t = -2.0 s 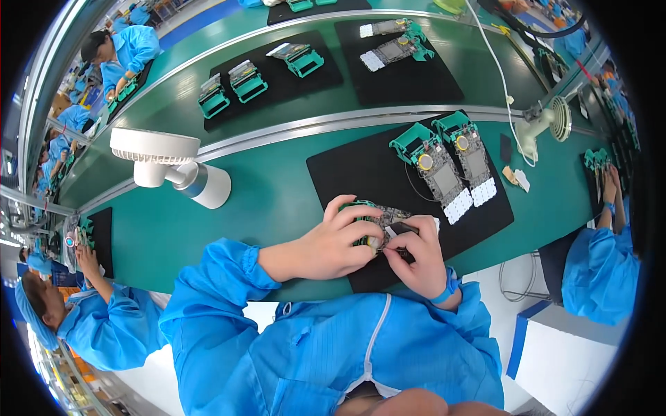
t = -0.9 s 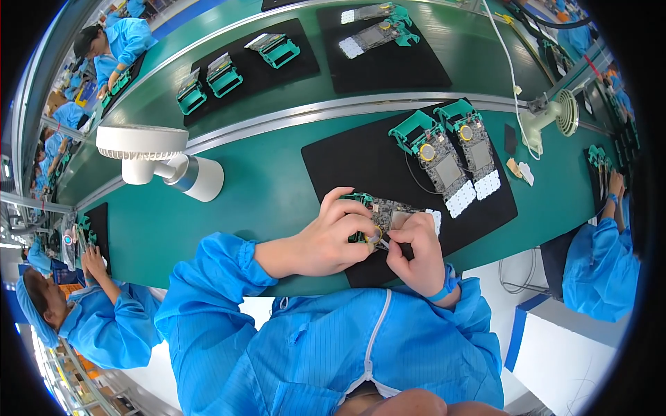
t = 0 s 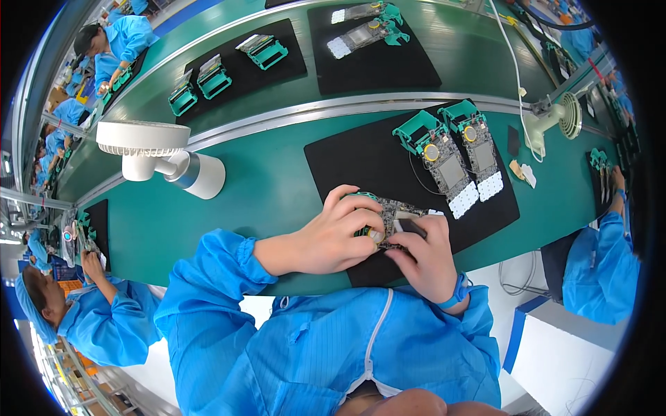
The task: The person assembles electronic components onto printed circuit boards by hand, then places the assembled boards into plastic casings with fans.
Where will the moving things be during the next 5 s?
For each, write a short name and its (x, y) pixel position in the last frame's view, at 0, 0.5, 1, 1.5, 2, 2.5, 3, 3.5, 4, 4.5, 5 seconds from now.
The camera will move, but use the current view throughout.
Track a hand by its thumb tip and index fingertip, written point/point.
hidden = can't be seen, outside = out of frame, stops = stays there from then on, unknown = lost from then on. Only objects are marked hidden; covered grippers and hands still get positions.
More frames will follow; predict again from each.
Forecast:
small black tool with white tip: (410, 226) (410, 214) (408, 217) (409, 216) (401, 245) (403, 248) (404, 252) (405, 256) (410, 253) (410, 247) (409, 247)
left hand: (370, 251)/(364, 248) (370, 250)/(363, 249) (368, 251)/(362, 252) (368, 252)/(361, 254) (368, 251)/(363, 253) (369, 249)/(362, 254) (368, 248)/(364, 253) (374, 251)/(369, 249) (371, 249)/(386, 246) stops
right hand: (391, 254)/(393, 241) (390, 243)/(394, 236) (389, 243)/(393, 237) (390, 243)/(396, 238) (398, 258)/(396, 245) (390, 255)/(386, 240) (387, 255)/(383, 244) (400, 260)/(399, 247) (404, 254)/(407, 241) (405, 249)/(407, 234) (402, 249)/(405, 237)

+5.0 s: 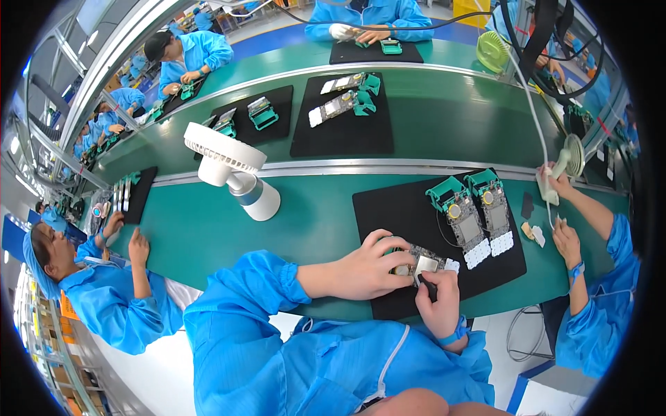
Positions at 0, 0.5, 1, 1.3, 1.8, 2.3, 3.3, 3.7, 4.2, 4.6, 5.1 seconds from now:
circuit board with green bracket: (419, 262) (420, 262) (429, 255) (429, 249) (413, 252) (411, 242) (413, 253) stops
small black tool with white tip: (427, 286) (430, 280) (453, 275) (451, 265) (450, 275) (417, 259) (450, 272) (471, 276) (469, 277) (466, 278) (461, 277)
white desk fan: (233, 168) (233, 168) (233, 168) (233, 168) (233, 168) (233, 168) (233, 168) (234, 160) (237, 160) (232, 176) (223, 179)
left hand: (396, 287)/(409, 283) (387, 281)/(410, 244) (390, 258)/(425, 232) (384, 243)/(382, 233) (400, 257)/(404, 251) (404, 265)/(407, 263) (394, 265)/(400, 257) (278, 195)/(231, 187) (269, 178)/(241, 161) (271, 192)/(255, 173) (266, 203)/(254, 180)
right hand: (420, 288)/(425, 276) (423, 281)/(429, 269) (449, 278)/(450, 262) (453, 279)/(453, 262) (445, 292)/(442, 279) (412, 263)/(418, 248) (437, 272)/(443, 261) (471, 277)/(475, 268) (470, 276)/(474, 266) (465, 276)/(470, 267) (461, 277)/(465, 269)

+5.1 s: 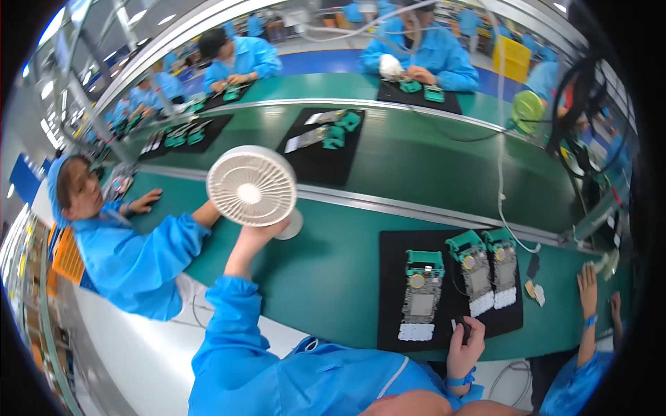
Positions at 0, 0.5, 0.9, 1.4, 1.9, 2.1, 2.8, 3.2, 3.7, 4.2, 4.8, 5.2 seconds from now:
small black tool with white tip: (461, 329) (461, 331) (461, 332) (466, 332) (461, 339) (460, 343) (457, 344) (457, 333) (470, 359) hidden (426, 309) (426, 309)
left hand: (288, 224)/(281, 199) (286, 214)/(277, 198) (289, 213)/(277, 198) (308, 241)/(266, 212) (415, 317)/(413, 309) (416, 322)/(410, 316) (412, 308)/(407, 305) (414, 301)/(408, 301) (417, 302)/(411, 302) (406, 281)/(404, 286) (413, 306)/(418, 307) (413, 312)/(416, 311)
right hand: (461, 328)/(466, 321) (459, 331)/(465, 324) (459, 331)/(465, 324) (463, 332)/(469, 325) (457, 340)/(466, 329) (459, 341)/(468, 330) (455, 342)/(462, 332) (447, 338)/(454, 335) (466, 362)/(473, 352) unknown

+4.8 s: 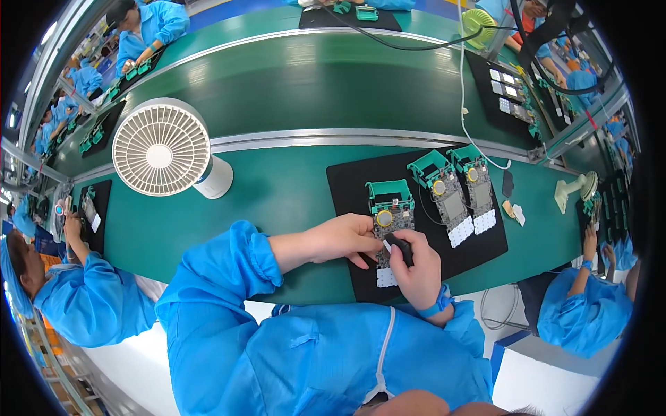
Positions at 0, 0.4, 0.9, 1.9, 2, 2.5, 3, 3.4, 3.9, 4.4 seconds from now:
circuit board with green bracket: (392, 224) (395, 224) (396, 223) (388, 225) (391, 228) (397, 225) (396, 229) (395, 237) (392, 231) (397, 232)
small black tool with white tip: (398, 245) (397, 245) (400, 245) (389, 256) (393, 258) (399, 255) (398, 256) (403, 264) (393, 264) (397, 267)
right hand: (394, 251)/(399, 234) (395, 247)/(398, 234) (397, 249)/(403, 235) (384, 261)/(386, 248) (385, 260)/(387, 249) (395, 261)/(399, 240) (411, 270)/(407, 255) (412, 277)/(405, 261) (397, 282)/(393, 270) (398, 282)/(395, 273)

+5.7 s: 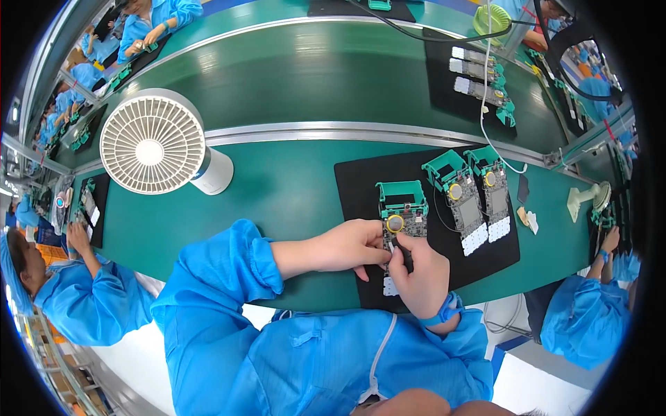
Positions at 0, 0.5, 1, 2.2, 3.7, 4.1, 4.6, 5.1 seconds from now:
circuit board with green bracket: (404, 229) (405, 231) (404, 229) (403, 236) (401, 238) (400, 230) (374, 193) (398, 184)
small black tool with white tip: (399, 253) (401, 258) (400, 255) (403, 272) (513, 234) (518, 212) (510, 255) (474, 257)
left hand: (392, 259)/(397, 251) (392, 260)/(393, 255) (392, 259)/(393, 255) (392, 265)/(397, 249) (385, 266)/(392, 245) (381, 248)/(385, 234) (348, 193)/(347, 170) (427, 250)/(432, 221)
right hand: (396, 252)/(401, 237) (396, 257)/(403, 245) (398, 255)/(403, 242) (397, 288)/(393, 281) (514, 242)/(516, 232) (517, 220)/(516, 219) (509, 261)/(509, 251) (470, 261)/(483, 243)

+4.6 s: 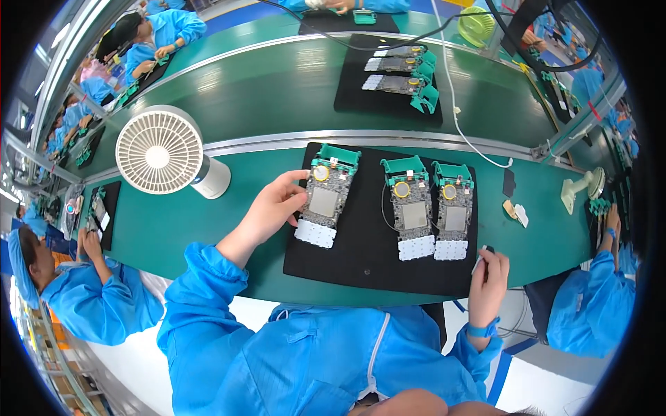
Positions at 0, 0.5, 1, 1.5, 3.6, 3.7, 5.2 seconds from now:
circuit board with green bracket: (410, 206) (410, 206) (400, 220) (398, 219) (401, 239) (401, 239) (400, 251)
small black tool with white tip: (483, 258) (437, 259) (431, 267) (414, 257) (413, 210) (413, 210) (417, 220)
left hand: (306, 196)/(309, 176) (377, 249)/(381, 221) (383, 255)/(381, 238) (383, 251)/(379, 243) (378, 225)/(408, 209) (378, 226)/(407, 209) (388, 236)/(410, 208)
right hand: (482, 263)/(482, 253) (433, 263)/(447, 244) (423, 268)/(434, 252) (407, 261)/(418, 245) (401, 230)/(414, 218) (401, 229)/(413, 217) (424, 224)/(423, 212)

